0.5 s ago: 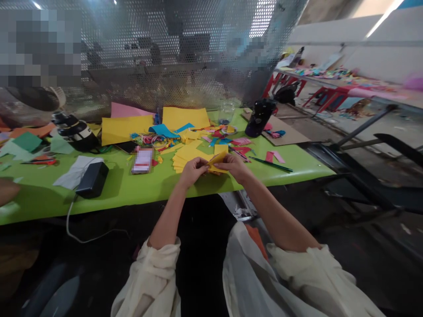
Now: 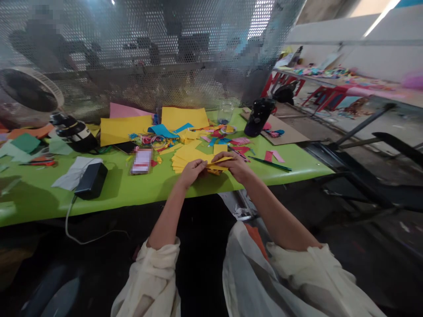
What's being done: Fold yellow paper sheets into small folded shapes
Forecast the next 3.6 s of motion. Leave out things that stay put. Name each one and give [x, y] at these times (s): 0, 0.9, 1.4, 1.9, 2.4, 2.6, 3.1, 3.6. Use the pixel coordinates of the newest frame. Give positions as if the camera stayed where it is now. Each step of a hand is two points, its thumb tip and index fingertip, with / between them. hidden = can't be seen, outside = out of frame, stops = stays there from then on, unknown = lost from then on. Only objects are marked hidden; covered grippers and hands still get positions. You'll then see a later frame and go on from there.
right hand: [216, 164]/[214, 161] [214, 161]/[215, 154] [215, 159]/[217, 152] [216, 157]/[219, 150] [211, 158]/[217, 153] [212, 156]/[221, 157] [212, 156]/[219, 156] [212, 152]/[217, 155]

